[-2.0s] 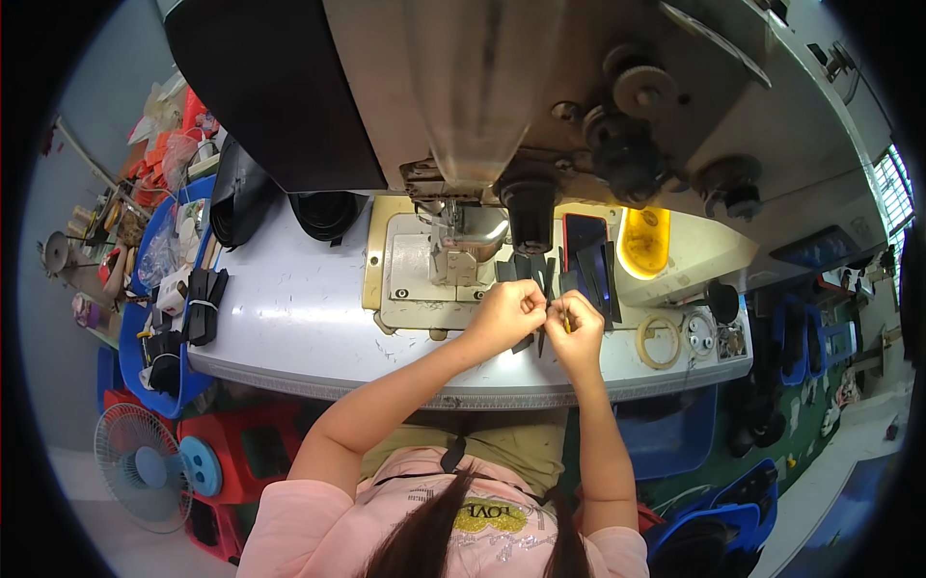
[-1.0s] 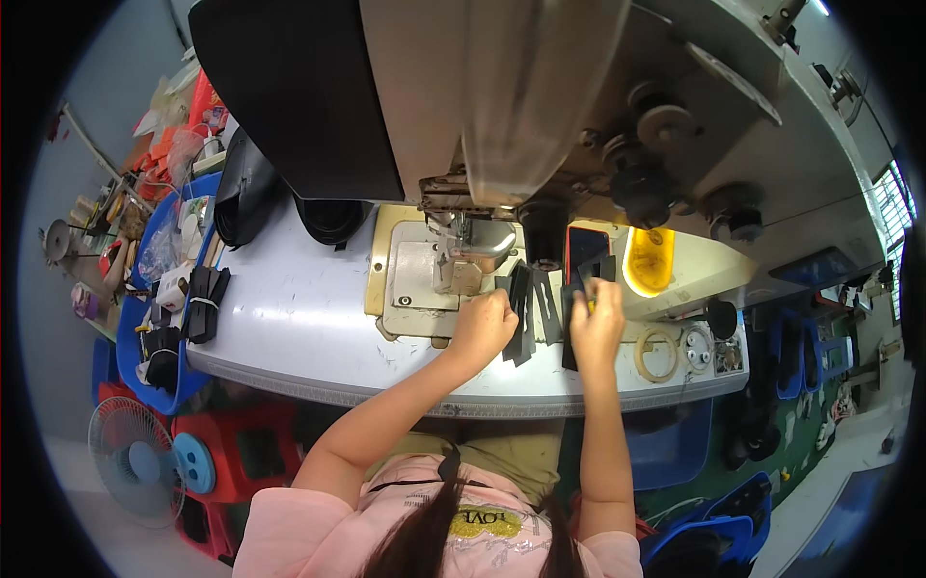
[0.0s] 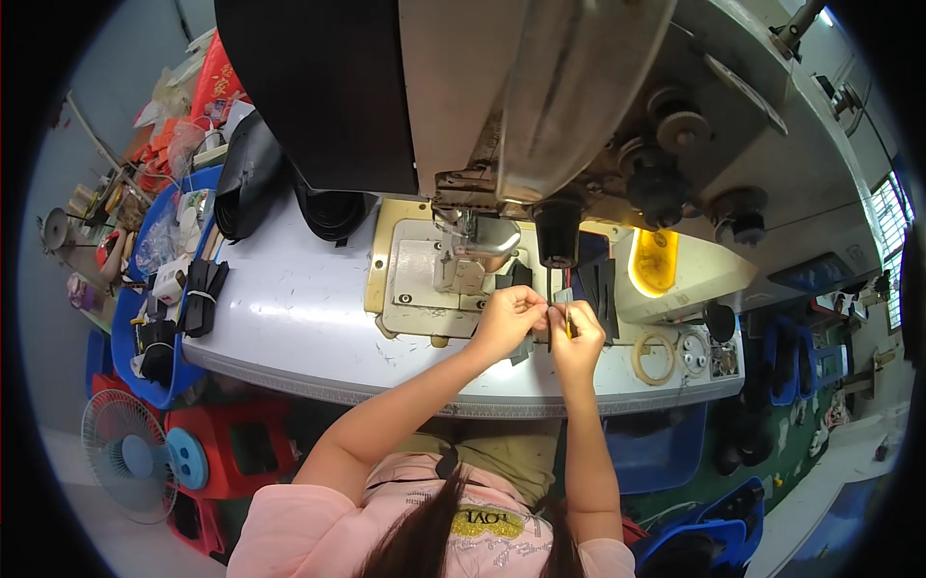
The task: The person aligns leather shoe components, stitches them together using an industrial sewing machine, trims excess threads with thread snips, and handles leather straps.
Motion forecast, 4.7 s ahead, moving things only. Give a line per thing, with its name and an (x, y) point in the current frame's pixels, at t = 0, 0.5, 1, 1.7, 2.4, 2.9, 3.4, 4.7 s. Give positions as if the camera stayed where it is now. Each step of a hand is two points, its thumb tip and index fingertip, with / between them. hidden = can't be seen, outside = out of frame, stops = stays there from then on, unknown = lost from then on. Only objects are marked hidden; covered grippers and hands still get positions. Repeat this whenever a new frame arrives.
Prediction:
yellow-handled thread snips: (569, 324) (574, 328) (570, 335) (580, 343) (612, 325) (614, 350) (616, 339) (647, 352)
black leather strap: (550, 306) (549, 318) (549, 323) (553, 331) (586, 313) hidden hidden hidden
bunch of black leather straps: (599, 289) (599, 289) (599, 289) (599, 289) (599, 289) (599, 289) (604, 304) (616, 340)
small pile of black leather straps: (515, 279) (515, 279) (515, 279) (515, 279) (527, 305) (532, 296) stops
left hand: (544, 307)/(544, 308) (544, 315)/(544, 318) (543, 333)/(540, 332) (550, 331)/(541, 333) (514, 333)/(512, 305) (532, 346)/(543, 319) (566, 362)/(571, 354) (582, 350)/(575, 338)
right hand: (555, 311)/(561, 310) (557, 318)/(558, 319) (552, 331)/(558, 331) (555, 336)/(559, 340) (600, 317)/(604, 317) (590, 343)/(626, 333) (593, 333)/(616, 334) (615, 340)/(622, 333)

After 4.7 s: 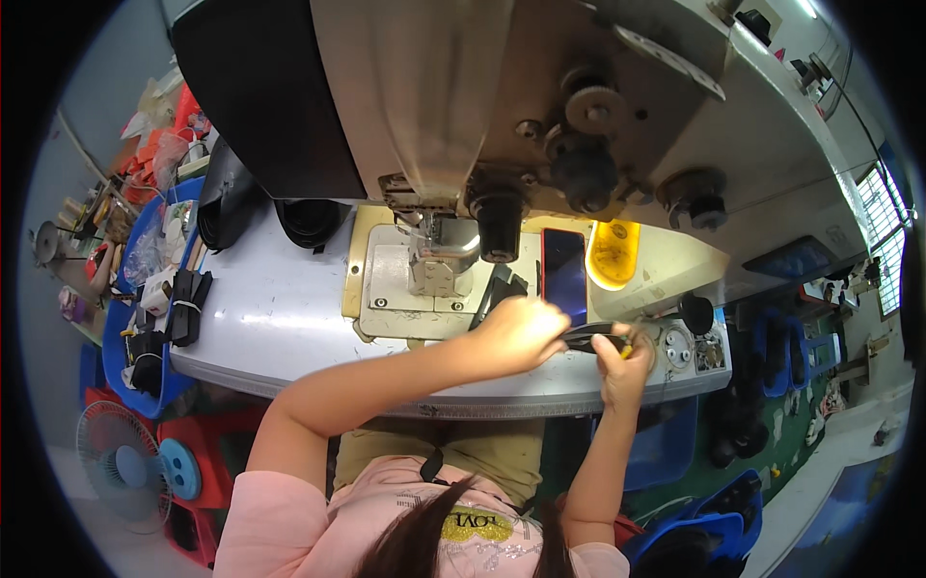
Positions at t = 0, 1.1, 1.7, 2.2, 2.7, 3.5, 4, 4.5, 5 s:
yellow-handled thread snips: (625, 348) (547, 293) (525, 342) (526, 345) (503, 347) hidden hidden (329, 336) (536, 302)
bunch of black leather straps: (583, 337) (512, 284) (500, 288) stops
short stack of black shoe uppers: (311, 221) (311, 221) (321, 164) (380, 143) (358, 140) stops
long stack of black shoe uppers: (229, 199) (229, 199) (229, 199) (229, 199) (229, 199) (261, 172) (238, 230) (225, 230) (225, 230)
left hand: (557, 349)/(550, 337) (518, 306)/(505, 268) (320, 201)/(276, 173) (372, 158)/(342, 132) (316, 165)/(301, 136) (231, 216)/(216, 203) (215, 274)/(192, 241) (205, 304)/(191, 290) (205, 271)/(209, 270)
right hand: (591, 338)/(598, 330) (542, 293)/(547, 282) (518, 328)/(517, 322) (521, 333)/(519, 326) (495, 323)/(489, 318) (337, 125)/(335, 136) (302, 180)/(301, 195) (317, 342)/(325, 344) (523, 299)/(531, 304)

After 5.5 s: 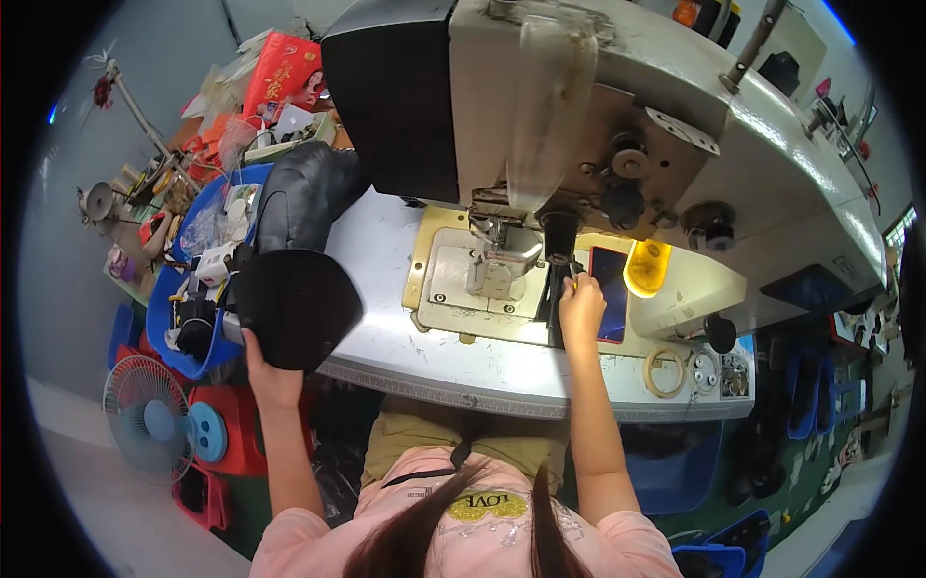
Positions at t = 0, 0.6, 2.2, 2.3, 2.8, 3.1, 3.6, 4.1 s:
yellow-handled thread snips: (573, 275) (488, 356) (536, 301) (530, 302) (543, 293) (570, 290) (568, 284) (568, 278)
black leather shoe upper: (297, 308) (444, 300) (463, 310) (463, 313) (471, 304) (481, 316) (477, 321) (469, 312)
black leather strap: (557, 296) (453, 364) (433, 342) (431, 341) (439, 328) (436, 307) (446, 273) (443, 259)
left hand: (249, 329)/(270, 302) (426, 318)/(449, 325) (463, 322)/(470, 310) (460, 316)/(464, 302) (465, 303)/(468, 296) (486, 277)/(491, 268) (494, 252)/(499, 228) (494, 247)/(499, 217)
right hand: (568, 283)/(577, 283) (461, 351)/(463, 363) (479, 323)/(496, 288) (474, 323)/(488, 294) (501, 301)/(506, 290) (518, 298)/(523, 286) (539, 278)/(539, 277) (529, 272)/(537, 269)

